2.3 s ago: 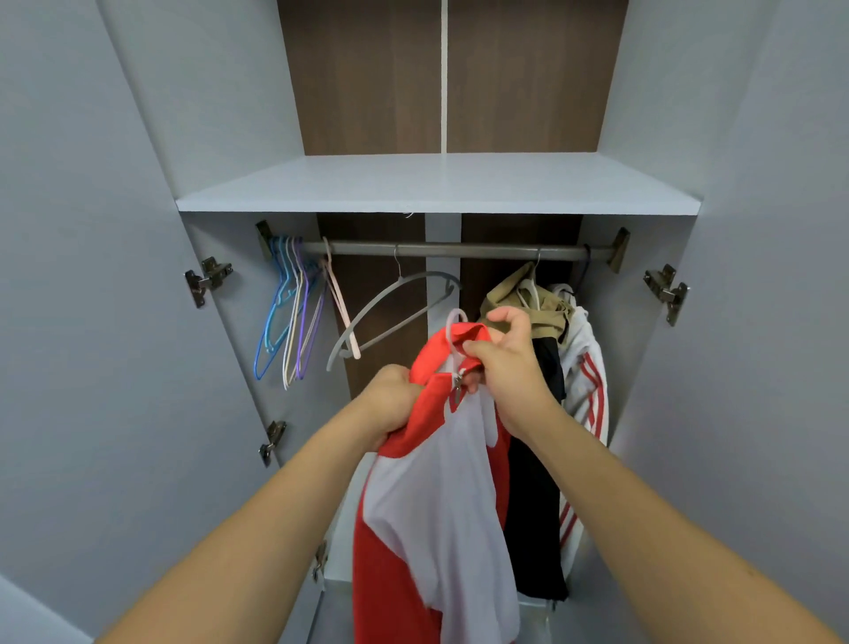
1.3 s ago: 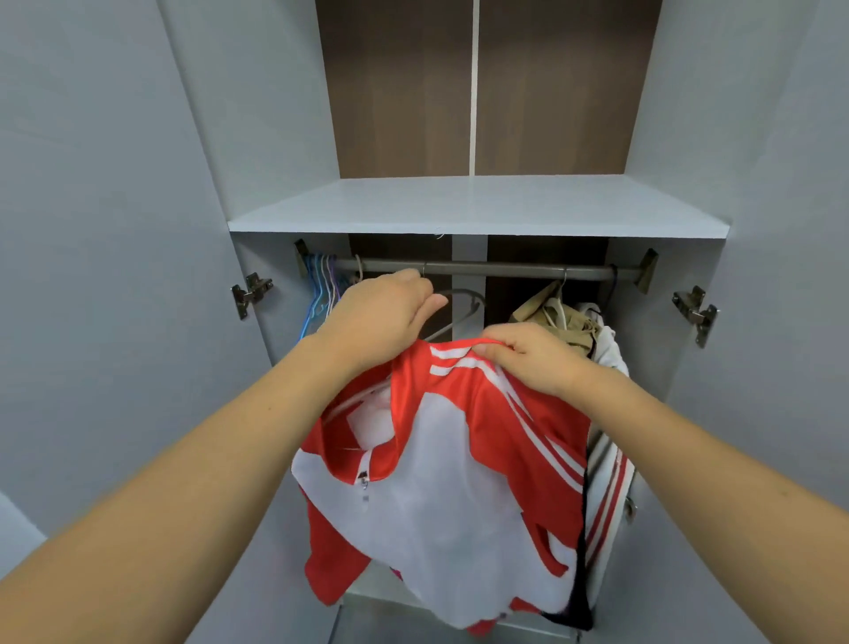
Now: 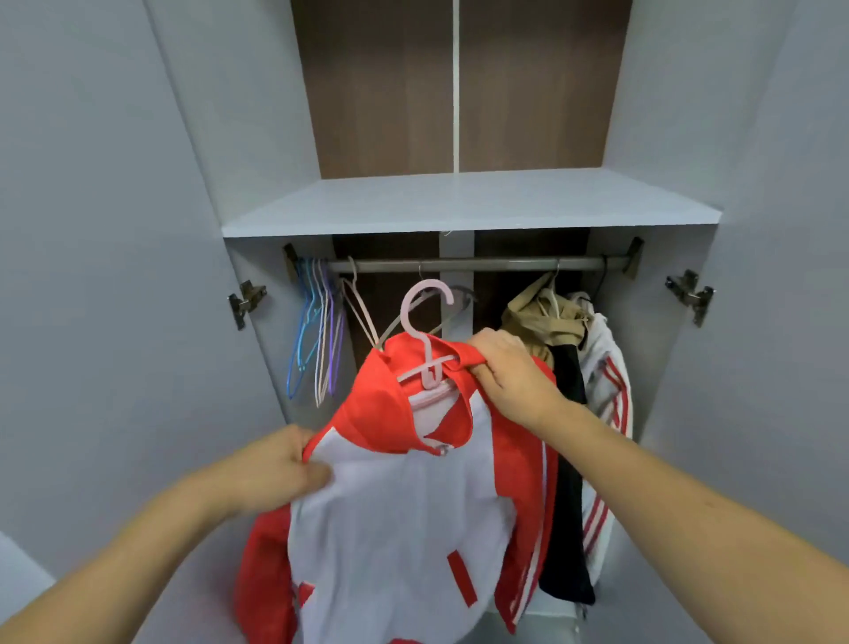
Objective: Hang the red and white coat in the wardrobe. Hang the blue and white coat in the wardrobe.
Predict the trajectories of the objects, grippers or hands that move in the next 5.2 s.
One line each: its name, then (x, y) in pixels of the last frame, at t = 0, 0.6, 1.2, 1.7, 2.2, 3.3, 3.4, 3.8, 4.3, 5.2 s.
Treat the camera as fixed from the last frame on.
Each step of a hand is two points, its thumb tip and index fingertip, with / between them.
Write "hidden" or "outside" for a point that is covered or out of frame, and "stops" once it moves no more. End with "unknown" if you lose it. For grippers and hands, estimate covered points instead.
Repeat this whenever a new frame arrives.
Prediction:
red and white coat: (405, 498) (475, 434) (512, 356) (523, 397) stops
pink plastic hanger: (427, 361) (480, 294) (535, 282) stops
left hand: (327, 480)/(354, 479) (473, 361)/(480, 372) (540, 343)/(542, 345) (505, 364)/(493, 350) (505, 392)/(502, 381) unknown
right hand: (468, 355)/(461, 357) (502, 305)/(485, 286) (547, 287)/(536, 273) (549, 323)/(540, 319) (566, 409)/(567, 383) unknown

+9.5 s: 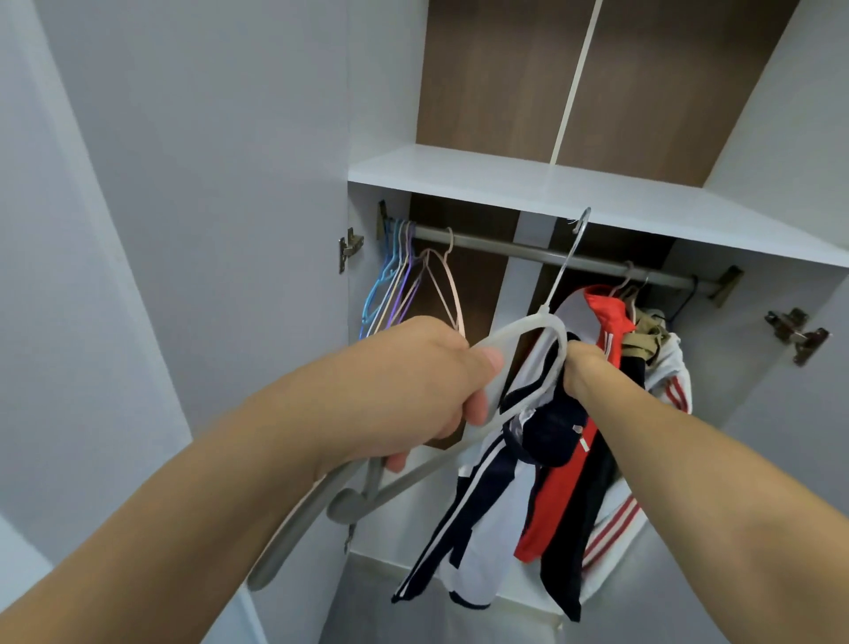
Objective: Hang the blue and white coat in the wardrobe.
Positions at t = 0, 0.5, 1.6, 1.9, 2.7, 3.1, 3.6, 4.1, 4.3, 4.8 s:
navy blue and white coat: hidden (505, 459) (495, 430) (487, 444) (459, 426) (430, 425) (423, 424) (460, 432) (454, 436) (470, 443)
gray hanger with metal hook: (533, 323) (490, 319) (495, 278) (507, 249) (552, 272) (524, 320) (513, 323) (564, 324) (531, 344) (569, 291)
left hand: (495, 343)/(475, 415) (454, 347)/(444, 397) (410, 289)/(403, 300) (499, 422)/(507, 350) (403, 260)/(439, 248) (378, 259)/(409, 259) (378, 271)/(407, 249) (396, 292)/(424, 284) (440, 298)/(467, 282) (452, 294)/(457, 286)

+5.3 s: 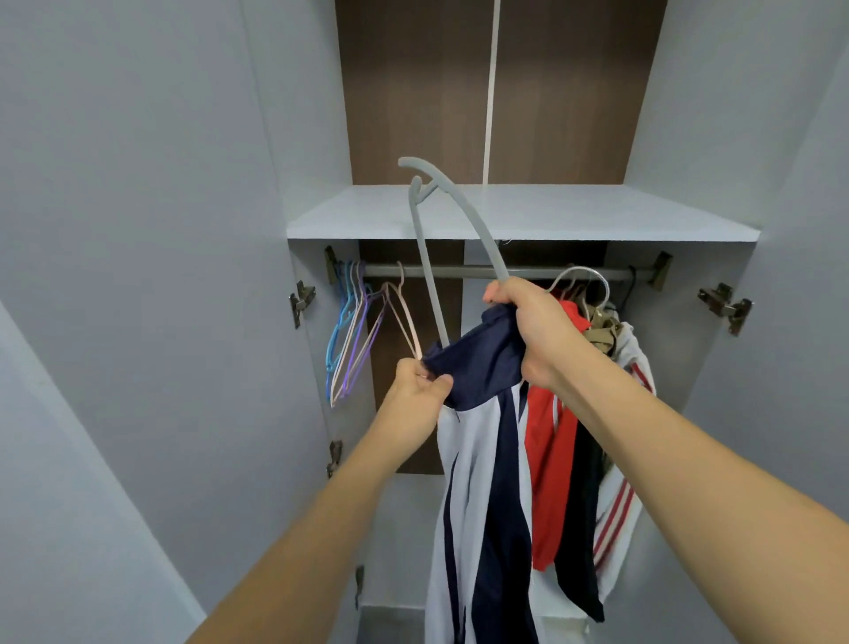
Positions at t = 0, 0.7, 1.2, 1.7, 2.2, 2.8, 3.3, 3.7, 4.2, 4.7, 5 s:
navy blue and white coat: (484, 478) (527, 469) (546, 461) (520, 438) (523, 456) (520, 449) (512, 451) (527, 451) (549, 449) stops
gray hanger with metal hook: (505, 283) (568, 297) (585, 327) (587, 335) (606, 314) (586, 308) (552, 353) (545, 343) (571, 319) (571, 309) (567, 311)
left hand: (445, 374)/(434, 375) (484, 352)/(488, 383) (458, 308)/(466, 309) (458, 284)/(463, 284) (472, 301)/(480, 305) (466, 300)/(472, 303) (475, 282)/(484, 288) (467, 281)/(478, 290) (536, 308)/(514, 335) (517, 331)/(525, 338) (523, 332)/(526, 339)
right hand: (492, 305)/(487, 302) (577, 249)/(531, 309) (581, 305)/(587, 359) (591, 325)/(591, 372) (604, 282)/(576, 306) (582, 273)/(558, 301) (505, 370)/(522, 369) (498, 353)/(517, 337) (545, 313)/(529, 316) stops

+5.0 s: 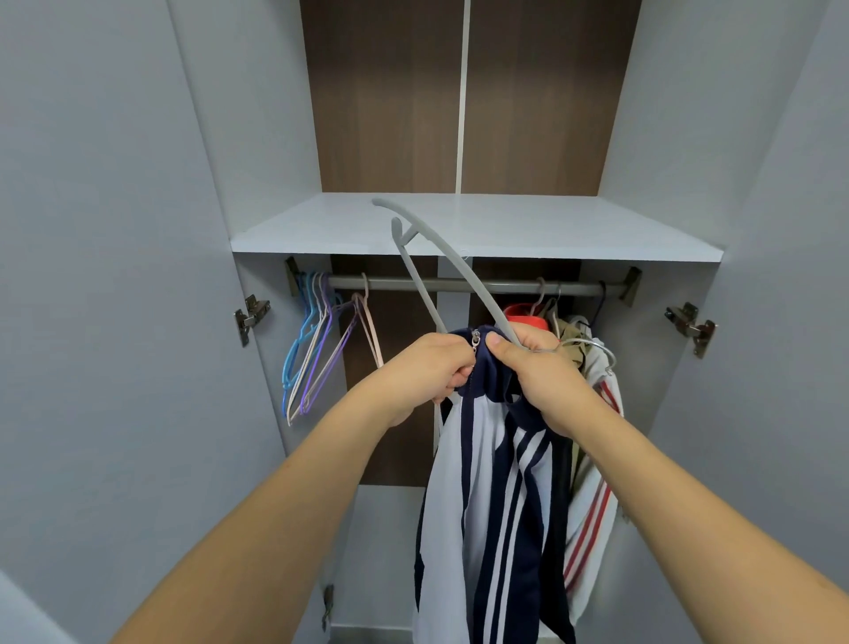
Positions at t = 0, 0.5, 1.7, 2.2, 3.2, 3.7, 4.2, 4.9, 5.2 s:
navy blue and white coat: (486, 491) (459, 459) (460, 490) (453, 467) (487, 490) (516, 495) (489, 494) (494, 473) (471, 466)
gray hanger with metal hook: (512, 339) (545, 278) (546, 374) (516, 366) (526, 370) (517, 356) (524, 367) (534, 332) (510, 299)
left hand: (465, 360)/(464, 370) (419, 457)/(416, 471) (379, 306)/(398, 308) (364, 289)/(364, 284) (384, 306)/(379, 295) (406, 275)/(408, 275) (467, 347)/(467, 344) (437, 342)/(416, 363) (412, 308)/(395, 331)
right hand: (488, 333)/(476, 339) (519, 269)/(509, 279) (527, 331)/(543, 405) (509, 360)/(554, 425) (520, 363)/(567, 438) (517, 356)/(533, 410) (519, 367)/(536, 414) (513, 331)/(524, 320) (573, 370)/(579, 390)

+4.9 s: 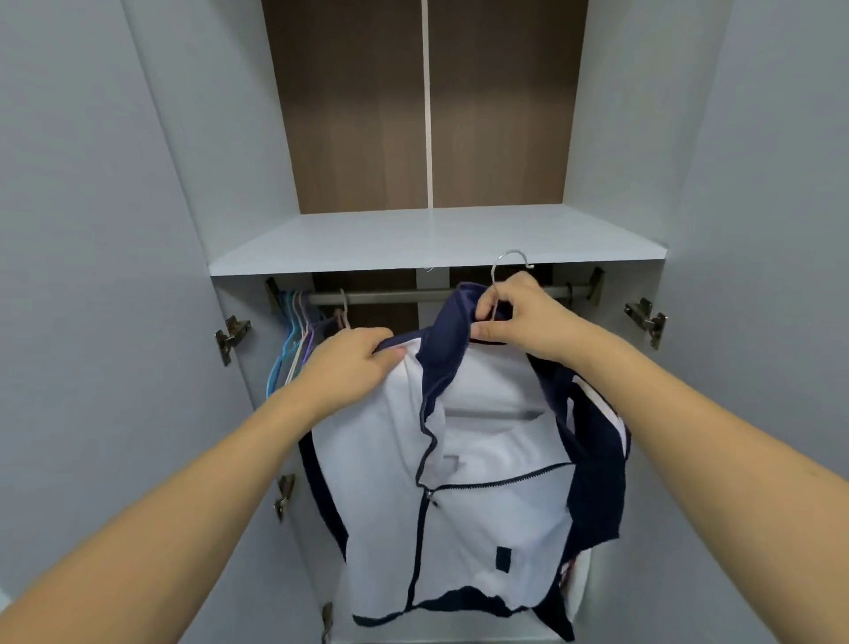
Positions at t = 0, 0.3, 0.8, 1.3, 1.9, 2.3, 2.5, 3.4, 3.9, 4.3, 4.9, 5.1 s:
navy blue and white coat: (458, 465) (439, 461) (430, 450) (423, 457) (455, 443) (460, 453) (449, 458) (458, 408) (529, 461) (512, 463) (460, 484) (445, 493)
gray hanger with metal hook: (488, 332) (467, 304) (455, 307) (441, 305) (452, 292) (473, 298) (464, 298) (495, 262) (573, 311) (562, 333) (497, 365) (491, 386)
left hand: (401, 347)/(382, 368) (377, 318)/(361, 339) (359, 339)/(352, 353) (382, 321)/(358, 313) (412, 321)/(392, 293) (440, 310)/(423, 316) (407, 338)/(393, 308) (422, 419)/(415, 419) (447, 416)/(446, 421) (434, 338)/(444, 362) (443, 396)/(446, 396) (437, 412)/(438, 411)
right hand: (468, 333)/(479, 322) (532, 366)/(539, 385) (497, 292)/(506, 326) (485, 318)/(501, 314) (492, 309)/(502, 294) (468, 328)/(484, 319) (469, 313)/(483, 315) (495, 276)/(514, 280) (584, 357)/(559, 365) (521, 371)/(529, 386) (480, 401)/(469, 408) (469, 418)/(457, 427)

